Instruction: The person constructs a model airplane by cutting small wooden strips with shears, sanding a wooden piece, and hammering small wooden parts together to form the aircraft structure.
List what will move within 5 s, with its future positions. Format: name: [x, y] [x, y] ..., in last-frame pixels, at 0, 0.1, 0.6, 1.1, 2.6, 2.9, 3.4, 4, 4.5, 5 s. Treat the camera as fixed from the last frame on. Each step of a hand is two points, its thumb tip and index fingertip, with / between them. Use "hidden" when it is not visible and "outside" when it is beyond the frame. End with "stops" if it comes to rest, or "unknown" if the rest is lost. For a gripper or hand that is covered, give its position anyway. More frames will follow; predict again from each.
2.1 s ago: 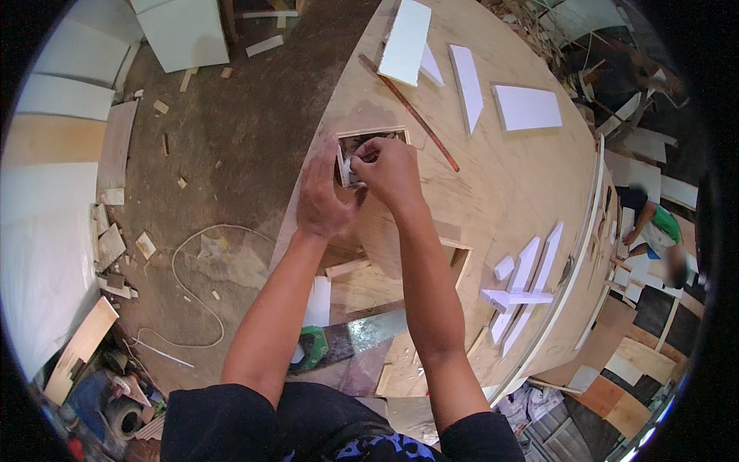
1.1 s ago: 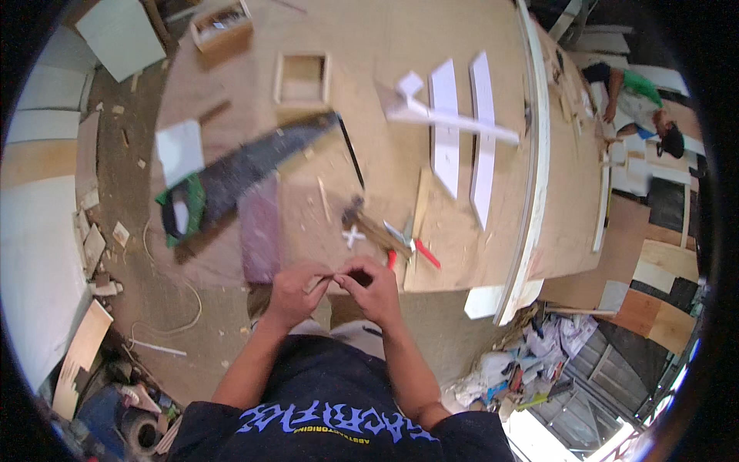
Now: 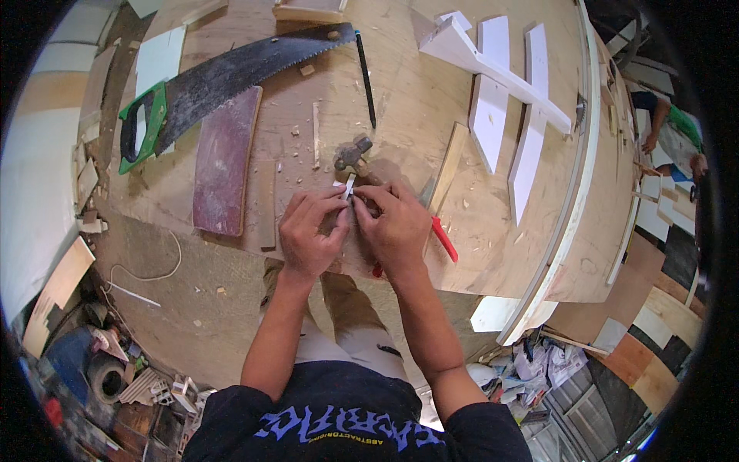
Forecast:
wooden-handled hammer: [360, 163] [360, 163] [367, 171] [407, 184] [410, 195] [406, 211] [410, 216] [398, 218] stops
small metal nail: [350, 199] [349, 198] [340, 203] [331, 192] [344, 177] [343, 185] [344, 181] stops
left hand: [339, 210]/[341, 202] [340, 210]/[341, 202] [332, 208]/[331, 199] [323, 199]/[321, 190] [335, 187]/[334, 177] [339, 192]/[336, 182] [336, 186]/[338, 175] [339, 183]/[322, 168] [342, 184]/[323, 171] [343, 184]/[325, 175]
right hand: [359, 200]/[363, 189] [359, 200]/[363, 187] [370, 196]/[379, 175] [385, 200]/[408, 183] [387, 200]/[396, 190] [387, 221]/[394, 211] [387, 225]/[394, 215] [377, 229]/[384, 218] stops

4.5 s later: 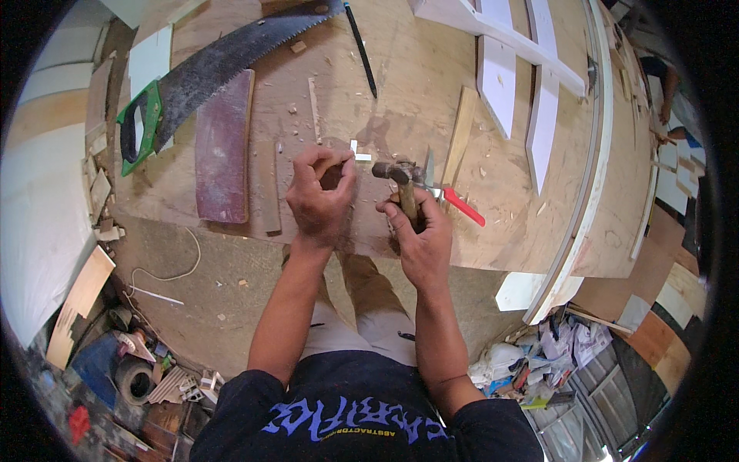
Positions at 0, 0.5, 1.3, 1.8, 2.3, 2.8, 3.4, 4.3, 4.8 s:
wooden-handled hammer: [404, 189] [402, 188] [400, 188] [378, 174] [377, 176] [384, 179] [380, 175] [385, 179] [390, 172]
left hand: [348, 161]/[325, 148] [349, 160]/[327, 152] [352, 160]/[335, 154] [350, 163]/[337, 156] [351, 166]/[336, 154] [353, 162]/[339, 153] stops
right hand: [386, 208]/[392, 196] [387, 205]/[393, 198] [385, 205]/[393, 192] [379, 199]/[388, 160] [383, 197]/[390, 158] [383, 202]/[392, 162] [383, 197]/[388, 158] [389, 202]/[393, 165] [392, 197]/[396, 162]

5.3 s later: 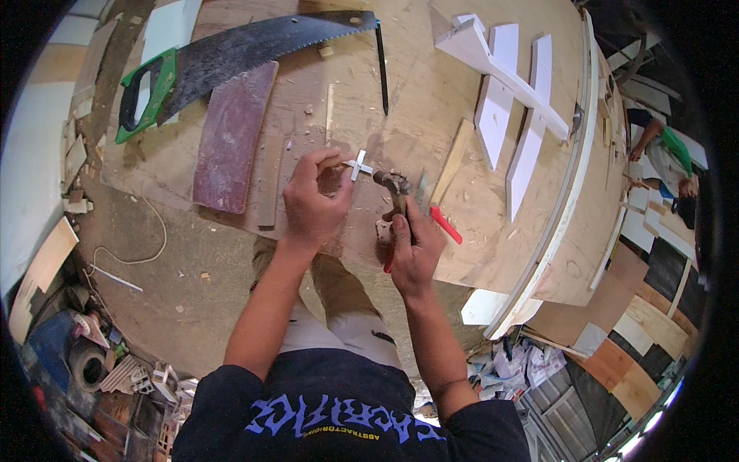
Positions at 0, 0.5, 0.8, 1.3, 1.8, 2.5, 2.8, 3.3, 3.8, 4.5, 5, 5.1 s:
small white cross-shaped propeller: [358, 165] [358, 166] [358, 164] [357, 165] [360, 166] [327, 283] [272, 345] [193, 433] outside outside outside outside
wooden-handled hammer: [397, 195] [380, 189] [376, 187] [383, 184] [409, 198] [453, 268] [451, 332] outside [462, 457] [498, 445] [481, 451] [511, 444]
left hand: [348, 171]/[338, 153] [343, 172]/[349, 151] [341, 174]/[348, 157] [343, 173]/[348, 158] [344, 173]/[345, 160] [282, 298]/[262, 300] [194, 355]/[189, 343] [176, 394]/[166, 407] [274, 457]/outside [366, 461]/outside outside outside
right hand: [393, 218]/[403, 193] [378, 213]/[390, 185] [380, 214]/[389, 188] [382, 213]/[394, 184] [391, 217]/[403, 204] [337, 300]/[407, 242] [271, 365]/[384, 301] [211, 452]/outside outside outside outside outside

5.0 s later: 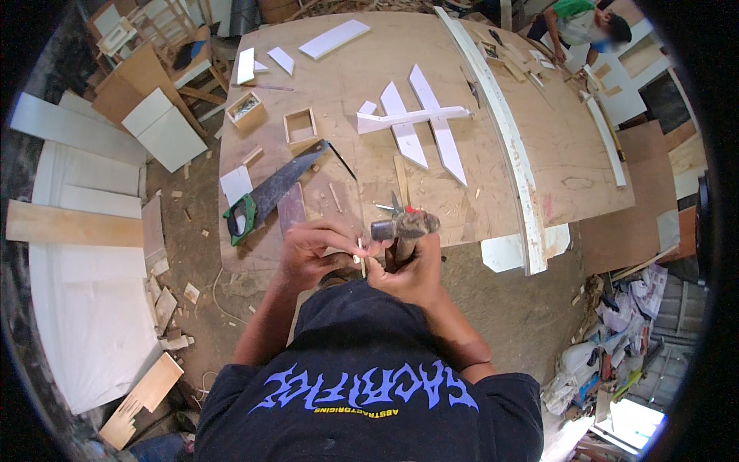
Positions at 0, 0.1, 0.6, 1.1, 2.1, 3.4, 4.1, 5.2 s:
small white cross-shaped propeller: [363, 255] [362, 255] [336, 245] [298, 234] [347, 213] [353, 227] [357, 220] [358, 219]
wooden-handled hammer: [405, 238] [404, 221] [375, 206] [335, 195] [381, 173] [371, 217] [371, 227] [367, 221]
left hand: [355, 262]/[359, 251] [355, 263]/[359, 251] [330, 254]/[332, 242] [296, 240]/[294, 228] [340, 220]/[338, 206] [350, 231]/[348, 224] [352, 226]/[350, 223] [353, 224]/[352, 221]
right hand: [367, 255]/[378, 249] [367, 255]/[382, 239] [339, 248]/[359, 226] [302, 237]/[319, 214] [353, 214]/[371, 187] [366, 219]/[369, 210] [369, 241]/[374, 220] [369, 234]/[368, 213]

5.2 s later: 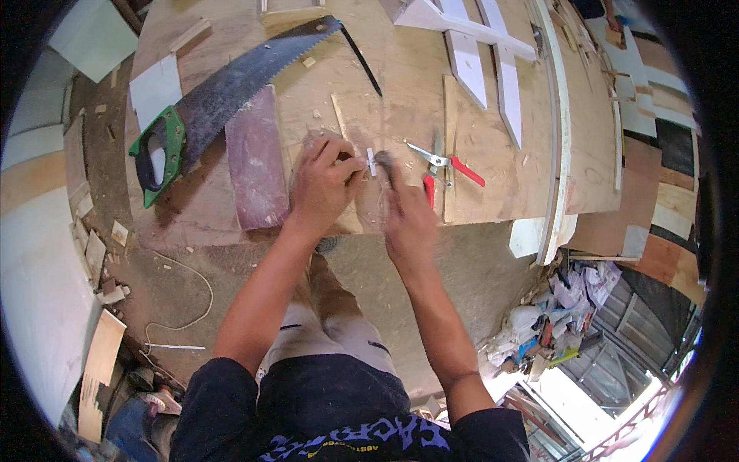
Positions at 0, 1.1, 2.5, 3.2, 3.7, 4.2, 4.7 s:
small white cross-shaped propeller: [371, 163] [364, 166] [362, 178] [368, 169] [360, 169] [348, 164] [349, 159]
wooden-handled hammer: [388, 171] [376, 159] [365, 164] [386, 149] [410, 130] stops
left hand: [361, 171]/[360, 166] [360, 175]/[357, 167] [358, 189]/[355, 175] [357, 184]/[355, 169] [347, 188]/[346, 174] [339, 174]/[345, 162] [332, 170]/[342, 156]
right hand: [389, 195]/[396, 161] [368, 173]/[377, 159] [372, 185]/[372, 168] [384, 166]/[390, 152] [368, 164]/[373, 163] [357, 162]/[361, 161] [356, 159]/[358, 159]

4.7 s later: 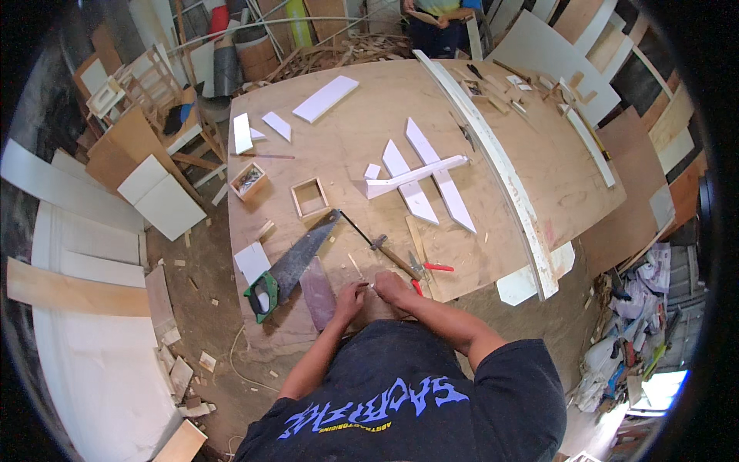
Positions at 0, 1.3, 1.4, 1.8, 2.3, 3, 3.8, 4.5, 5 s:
small white cross-shaped propeller: [371, 285] [465, 243] [472, 240] [497, 245] [504, 244] [483, 228] [479, 282] [416, 287] [411, 289]
white model airplane: [419, 174] [419, 174] [419, 174] [418, 174] [417, 170] [388, 281] [396, 396] [384, 379] [388, 384]
left hand: [362, 294]/[366, 284] [461, 248]/[460, 242] [468, 244]/[466, 238] [423, 178]/[420, 163] [419, 173]/[416, 165] [404, 284]/[392, 298] [398, 392]/[390, 400] [387, 370]/[382, 375] [388, 373]/[386, 379]
right hand: [375, 284]/[377, 284] [467, 244]/[464, 246] [475, 241]/[472, 245] [499, 244]/[496, 249] [507, 245]/[503, 247] [488, 226]/[483, 234] [484, 279]/[482, 287] [419, 284]/[420, 289] [413, 285]/[414, 291]

